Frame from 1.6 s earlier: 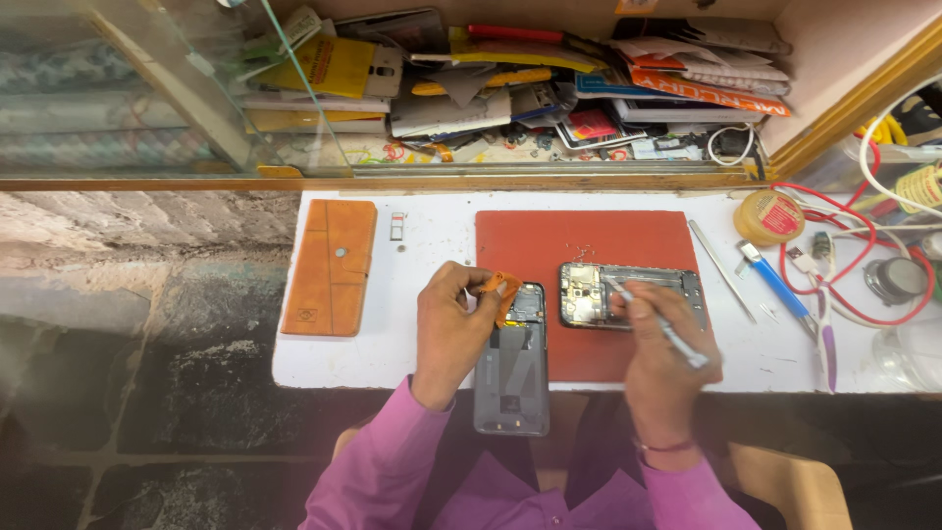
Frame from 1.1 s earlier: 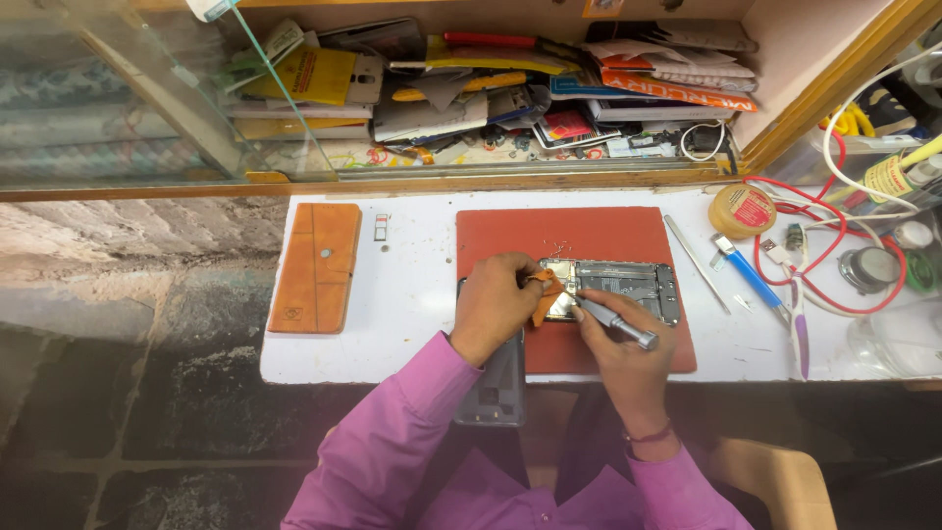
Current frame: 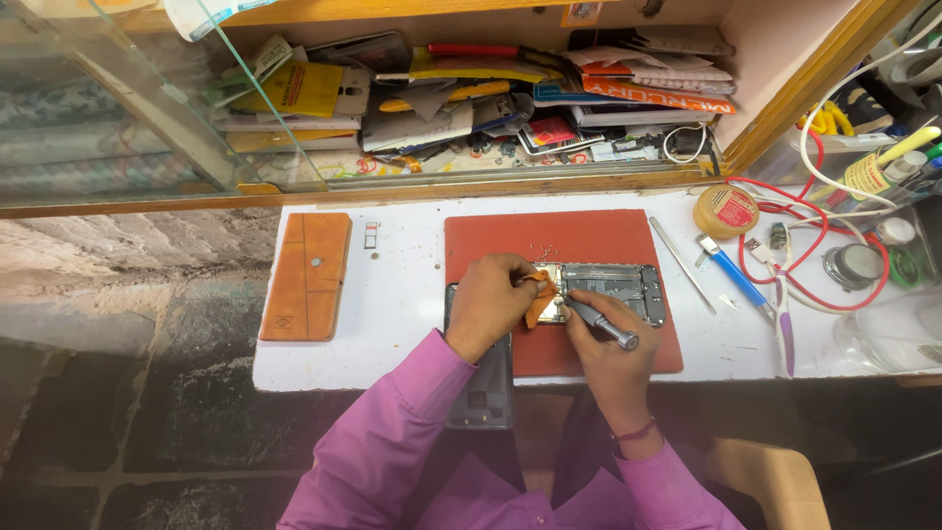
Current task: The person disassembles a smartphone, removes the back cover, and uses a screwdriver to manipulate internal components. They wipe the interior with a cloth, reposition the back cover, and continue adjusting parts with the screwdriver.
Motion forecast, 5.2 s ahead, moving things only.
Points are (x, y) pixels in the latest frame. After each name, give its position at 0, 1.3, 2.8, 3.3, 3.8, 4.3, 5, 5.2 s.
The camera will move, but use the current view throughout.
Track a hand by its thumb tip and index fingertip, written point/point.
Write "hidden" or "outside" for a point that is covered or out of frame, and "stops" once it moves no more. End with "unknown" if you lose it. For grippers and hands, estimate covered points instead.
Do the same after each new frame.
orange cloth: (540, 293) (367, 280) stops
grey screwdriver: (599, 321) hidden (715, 294) stops
black phone back cover: (486, 371) (486, 371) (486, 362) (467, 367) (482, 372) (456, 318) (446, 308) (447, 304)
tiny phone component: hidden hidden hidden hidden hidden (590, 291) (605, 311) (613, 317)
left hand: (537, 283)/(532, 276) (436, 314)/(424, 295) (439, 314)/(432, 292) (444, 318)/(437, 299) (445, 317)/(437, 301) (408, 271)/(399, 254) (496, 391)/(494, 345) (489, 385)/(490, 345)
right hand: (568, 313)/(573, 292) (763, 386)/(736, 396) (563, 324)/(568, 307) (459, 308)/(463, 297) (482, 295)/(485, 291) (615, 294)/(608, 286) (621, 323)/(620, 305) (628, 327)/(626, 311)

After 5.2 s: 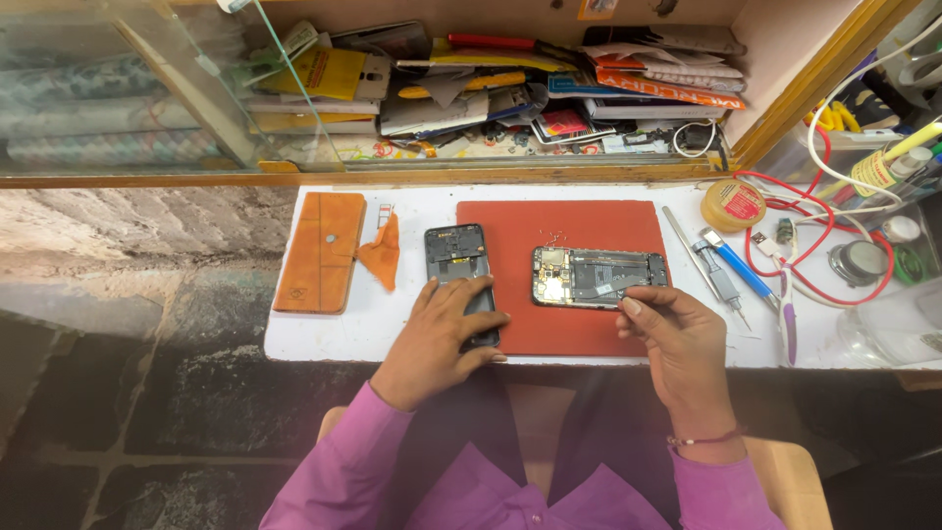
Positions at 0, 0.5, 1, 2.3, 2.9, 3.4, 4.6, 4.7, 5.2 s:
orange cloth: (381, 255) (381, 255) (381, 255) (381, 255) (381, 255) (388, 234) (560, 345) (556, 350) (543, 337)
grey screwdriver: (720, 278) (720, 278) (720, 278) (720, 278) (720, 278) (720, 278) (720, 278) (720, 278) (705, 293)
opened smartphone body: (599, 278) (599, 278) (599, 275) (615, 265) stops
tiny phone component: (620, 297) (601, 287) (619, 310) (615, 320) (623, 318) (647, 287) (655, 290) stops
left hand: (499, 358)/(501, 320) (502, 323)/(502, 297) (552, 319)/(549, 239) (584, 330)/(601, 314) (597, 328)/(601, 315) (389, 236)/(380, 223) (528, 332)/(532, 321) (531, 327)/(552, 314) (551, 334)/(550, 331)
right hand: (635, 307)/(633, 292) (608, 302)/(608, 285) (627, 321)/(627, 311) (627, 331)/(627, 316) (636, 322)/(634, 306) (654, 293)/(655, 283) (574, 348)/(564, 334) (579, 356)/(565, 345) (687, 293)/(698, 276)

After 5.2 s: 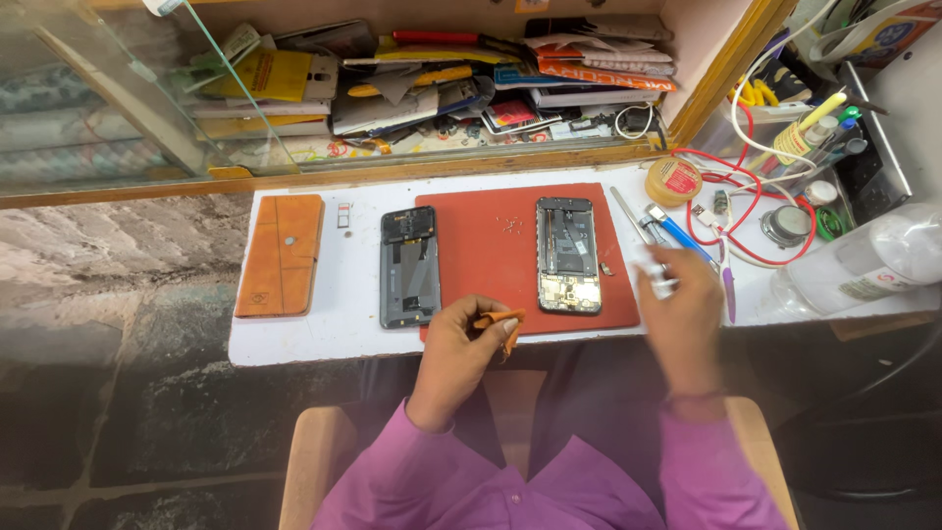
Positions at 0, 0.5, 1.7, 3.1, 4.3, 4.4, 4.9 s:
orange cloth: (505, 324) (544, 306) (562, 297) hidden (342, 255) stops
grey screwdriver: (655, 269) (687, 245) (613, 304) (697, 237) (703, 230) stops
left hand: (511, 320)/(511, 317) (556, 311)/(560, 309) (563, 296)/(558, 287) (343, 256)/(336, 237) (367, 305)/(366, 283) (368, 304)/(367, 284) (521, 319)/(518, 307)
right hand: (637, 270)/(646, 253) (682, 265)/(692, 256) (589, 313)/(590, 295) (689, 251)/(708, 234) (611, 276)/(613, 263) (611, 272)/(613, 261) (624, 284)/(618, 284)

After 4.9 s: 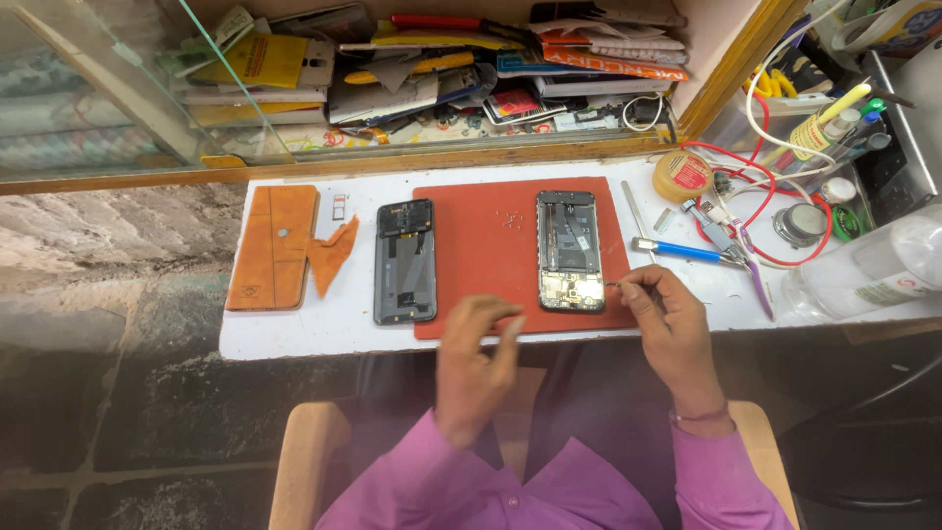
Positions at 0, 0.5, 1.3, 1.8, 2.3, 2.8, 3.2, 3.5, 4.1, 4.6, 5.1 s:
tiny phone component: (612, 284) (595, 298) (577, 302) (569, 304) (578, 302) hidden hidden hidden hidden hidden hidden
left hand: (518, 323)/(515, 310) (581, 301)/(583, 293) (542, 301)/(549, 290) (551, 319)/(556, 300) (547, 329)/(566, 303) (551, 328)/(568, 305) (549, 326)/(566, 301) (548, 326)/(562, 300) (549, 327)/(569, 305) (541, 322)/(558, 299) (551, 331)/(571, 307)
right hand: (627, 287)/(622, 286) (611, 296)/(605, 295) (595, 310)/(588, 296) (595, 317)/(576, 306) (595, 311)/(589, 289) (598, 322)/(589, 303) (595, 327)/(582, 304) (590, 327)/(579, 302) (606, 312)/(599, 297) stops

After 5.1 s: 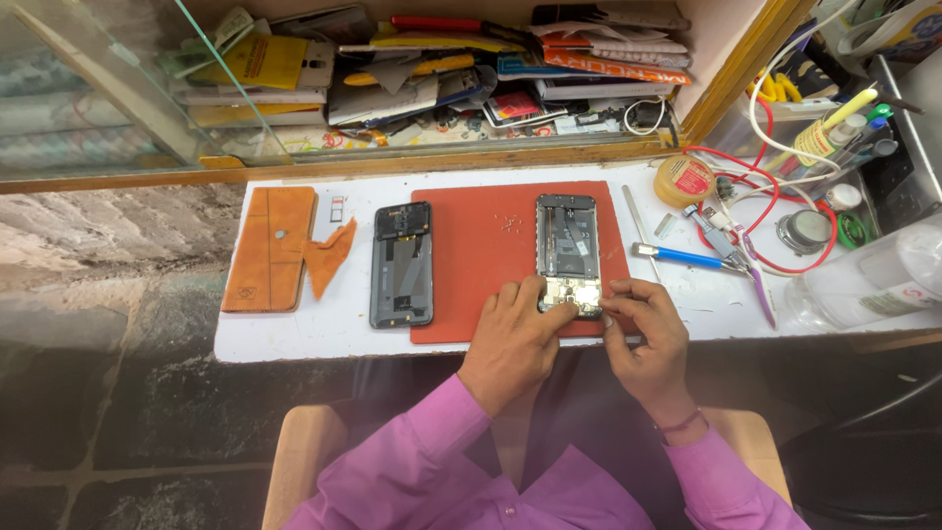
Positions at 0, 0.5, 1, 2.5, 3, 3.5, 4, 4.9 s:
opened smartphone body: (568, 255) (570, 258) (563, 277) (514, 302) stops
black phone back cover: (402, 265) (402, 265) (402, 265) (411, 262) (492, 257) (526, 209) (522, 195) (515, 196)
left hand: (549, 334)/(570, 311) (619, 312)/(551, 257) (527, 321)/(532, 259) (389, 282)/(366, 261) (427, 236)/(414, 201) (478, 203)/(471, 176) (480, 207)/(471, 177) (490, 228)/(484, 198)
right hand: (609, 317)/(604, 300) (640, 306)/(639, 286) (643, 309)/(651, 288) (437, 292)/(450, 248) (541, 245)/(523, 219) (512, 220)/(520, 197) (491, 213)/(506, 186) (498, 214)/(502, 204)

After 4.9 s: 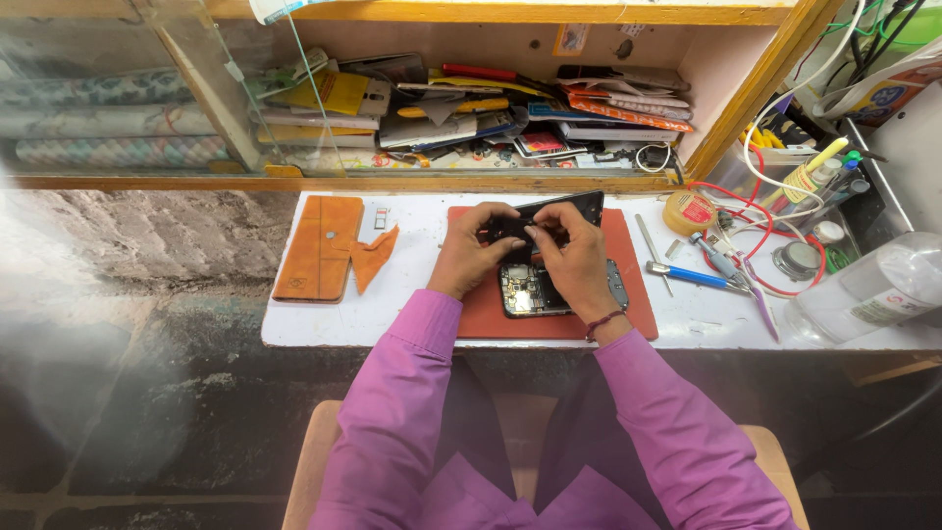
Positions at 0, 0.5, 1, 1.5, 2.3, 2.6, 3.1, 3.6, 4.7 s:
left hand: (519, 245)/(515, 218) (517, 244)/(513, 223) (515, 241)/(514, 222) (516, 240)/(515, 217) (522, 246)/(513, 225) (511, 232)/(511, 227) (499, 231)/(509, 222) (503, 233)/(511, 223) (520, 237)/(521, 226)

